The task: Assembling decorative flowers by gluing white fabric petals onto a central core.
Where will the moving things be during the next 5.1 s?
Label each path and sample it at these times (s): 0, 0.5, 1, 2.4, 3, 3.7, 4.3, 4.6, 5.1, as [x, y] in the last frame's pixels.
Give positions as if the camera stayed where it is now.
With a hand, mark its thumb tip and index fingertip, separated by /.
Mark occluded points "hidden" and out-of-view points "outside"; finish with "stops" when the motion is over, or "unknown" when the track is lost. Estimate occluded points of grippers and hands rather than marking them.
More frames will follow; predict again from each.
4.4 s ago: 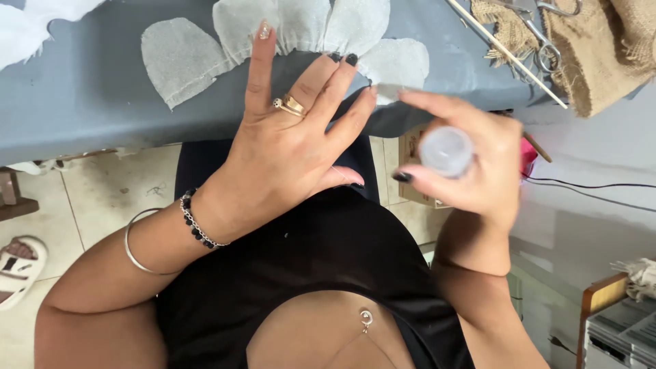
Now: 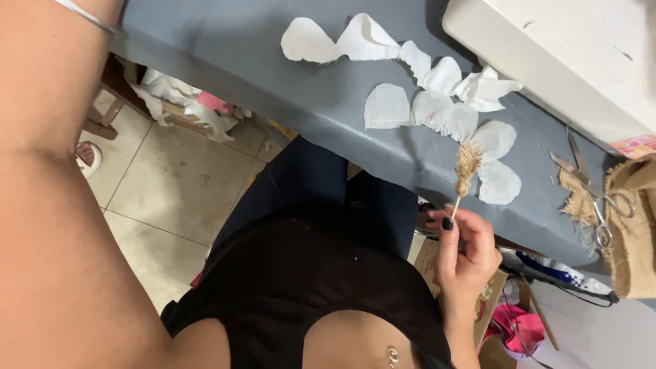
wooden skewer with frayed burlap tip: [464, 177] [465, 191] [488, 176] [385, 165] [388, 170] [368, 162] [371, 164] [371, 165] [366, 161]
gathered strip of sheer white petals: [449, 118] [449, 118] [449, 118] [449, 118] [433, 133] [431, 128] [434, 130] [434, 132] [435, 138]
right hand: [450, 220]/[450, 212] [462, 226]/[461, 225] [468, 223]/[469, 213] [380, 199]/[383, 192] [384, 203]/[387, 200] [373, 199]/[377, 198] stops

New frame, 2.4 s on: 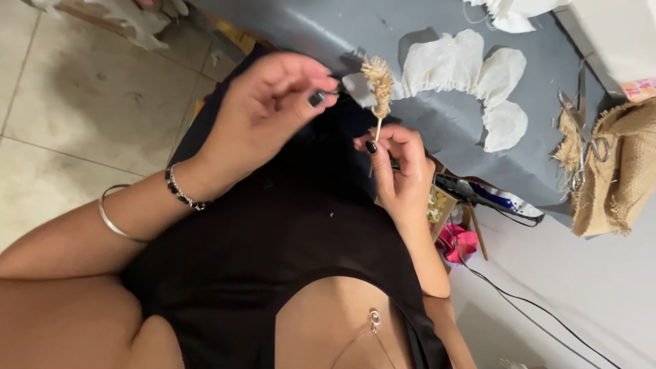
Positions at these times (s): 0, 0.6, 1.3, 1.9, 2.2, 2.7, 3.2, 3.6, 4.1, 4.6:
wooden skewer with frayed burlap tip: [381, 100] [384, 106] [365, 98] [369, 101] [368, 101] [362, 96] [373, 106] [378, 113] stops
gathered strip of sheer white petals: [453, 64] [448, 58] [448, 51] [453, 55] [451, 57] [451, 65] [454, 74] [455, 87] [449, 91] [454, 94]
left hand: [321, 98]/[327, 76] [347, 114]/[342, 106] [349, 109]/[357, 99] [361, 113]/[355, 110] [362, 112]/[344, 101] [360, 110]/[373, 88] [371, 120]/[376, 92] [391, 122]/[393, 108] [384, 119]/[383, 97] [382, 127]/[384, 97]
right hand: [374, 144]/[377, 134] [378, 148]/[380, 144] [365, 145]/[370, 143] [368, 149]/[367, 142] [368, 148]/[368, 142] [366, 149]/[365, 145] [406, 136]/[408, 116] [405, 128]/[412, 124] [405, 139]/[408, 128] [409, 135]/[422, 135]

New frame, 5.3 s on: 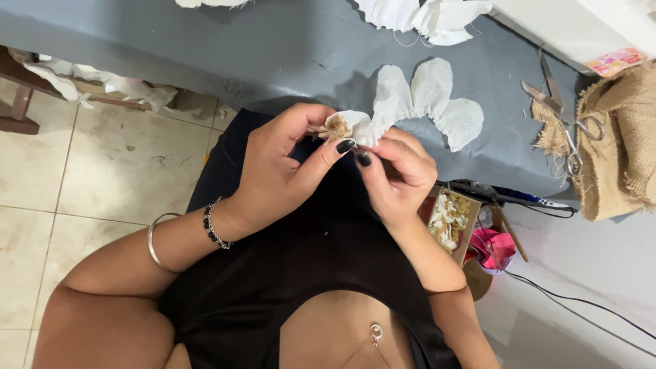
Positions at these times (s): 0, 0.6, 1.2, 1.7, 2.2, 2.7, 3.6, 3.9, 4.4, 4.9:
wooden skewer with frayed burlap tip: [337, 127] [360, 142] [345, 119] [348, 73] [345, 82] [335, 87] [348, 106] [361, 132] [359, 132] [363, 143]
gathered strip of sheer white petals: [408, 98] [414, 93] [418, 97] [413, 116] [390, 89] [374, 121] [358, 134] [379, 158] [372, 165] [353, 133]
left hand: [339, 141]/[336, 123] [346, 156]/[353, 138] [334, 142]/[336, 128] [330, 109]/[333, 98] [333, 122]/[328, 109] [328, 123]/[320, 111] [333, 140]/[326, 129] [348, 154]/[338, 146] [347, 152]/[337, 153] [342, 146]/[333, 154]
right hand: [364, 152]/[368, 142] [370, 146]/[372, 140] [369, 162]/[366, 149] [395, 99]/[362, 65] [368, 86]/[364, 83] [364, 99]/[351, 101] [371, 147]/[370, 122] [382, 133]/[386, 125] [386, 143]/[379, 131] [358, 157]/[368, 139]

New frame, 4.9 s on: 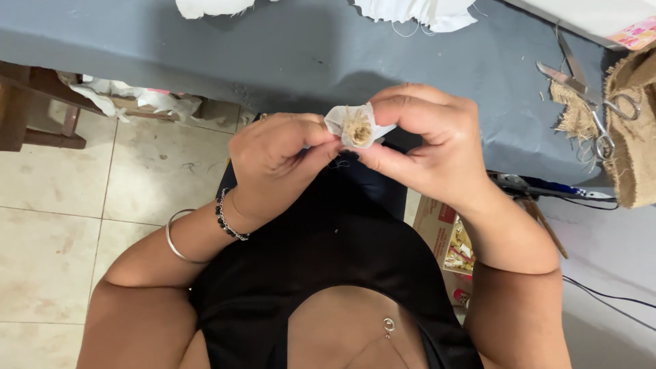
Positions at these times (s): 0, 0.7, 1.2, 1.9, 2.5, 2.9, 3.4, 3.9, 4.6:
wooden skewer with frayed burlap tip: [357, 130] [382, 121] [383, 145] [389, 191] [389, 178] [371, 176] [363, 169] [377, 137] [375, 141]
gathered strip of sheer white petals: [346, 121] [358, 130] [363, 140] [371, 171] [368, 170] [367, 163] [360, 156] [392, 152] [380, 128]
left hand: [338, 135]/[330, 142] [346, 135]/[346, 136] [348, 141]/[354, 132] [356, 167]/[362, 172] [355, 166]/[365, 161] [347, 164]/[358, 160] [347, 162]/[352, 151] [358, 146]/[363, 131] [361, 144]/[359, 129]
right hand: [351, 143]/[361, 125] [370, 136]/[370, 107] [374, 150]/[372, 131] [385, 151]/[385, 152] [385, 147]/[377, 155] [406, 159]/[383, 141] [420, 147]/[388, 109] [370, 160]/[381, 134] [400, 132]/[398, 130]

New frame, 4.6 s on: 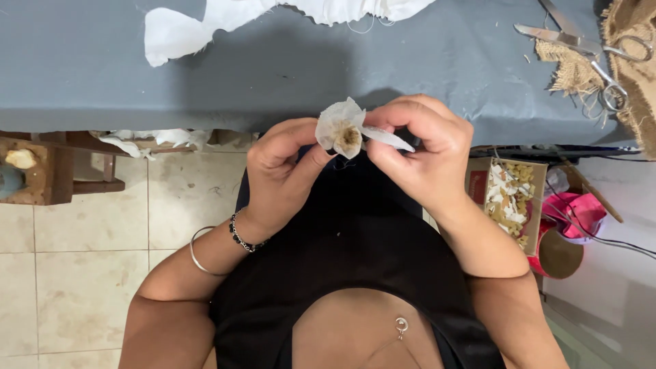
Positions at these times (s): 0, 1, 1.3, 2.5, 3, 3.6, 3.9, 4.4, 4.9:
wooden skewer with frayed burlap tip: [348, 138] [352, 137] [360, 140] [356, 142] [372, 166] [357, 147] [366, 154] [367, 148] [372, 146]
gathered strip of sheer white petals: [351, 125] [362, 152] [370, 155] [364, 165] [365, 165] [367, 136] [357, 149] stops
left hand: [335, 144]/[331, 130] [339, 145]/[331, 154] [334, 152]/[336, 154] [341, 155]/[343, 142] [338, 161]/[348, 153] [331, 149]/[341, 143] [339, 156]/[347, 148] [337, 151]/[344, 143] [340, 157]/[341, 146]
right hand: [373, 125]/[368, 124] [347, 149]/[358, 133] [354, 148]/[365, 135] [370, 150]/[368, 142] [371, 134]/[359, 130] [385, 156]/[380, 130] [368, 138]/[381, 138] [372, 146]/[368, 135] [358, 156]/[365, 136]

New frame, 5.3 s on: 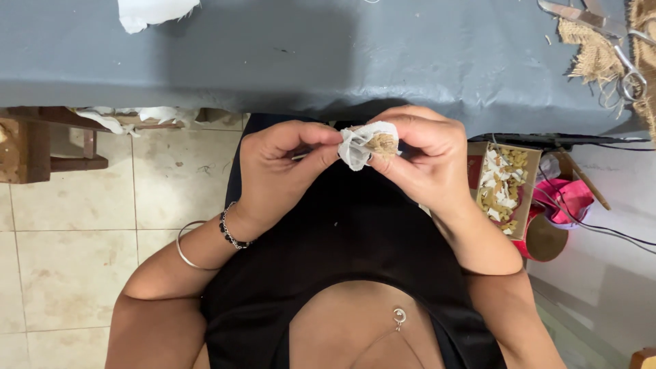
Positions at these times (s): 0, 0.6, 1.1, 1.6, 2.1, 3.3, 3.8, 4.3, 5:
wooden skewer with frayed burlap tip: [380, 142] [378, 135] [369, 125] [375, 127] [365, 128] [379, 151] [383, 138] [391, 154] [391, 146]
gathered strip of sheer white petals: [361, 144] [359, 135] [358, 127] [359, 132] [357, 130] [364, 147] [367, 144] [370, 154] [371, 152]
left hand: [342, 149]/[337, 138] [345, 146]/[346, 138] [338, 137]/[340, 128] [340, 138]/[342, 129] [331, 135]/[337, 130] [344, 147]/[347, 139] [345, 144]/[347, 133] [342, 151]/[344, 141] [346, 157]/[350, 149]
right hand: [363, 151]/[361, 130] [363, 156]/[360, 125] [375, 138]/[376, 124] [374, 135]/[373, 126] [382, 129]/[382, 130] [394, 122]/[378, 142] [360, 151]/[366, 132] [355, 157]/[360, 131] [376, 163]/[362, 133]

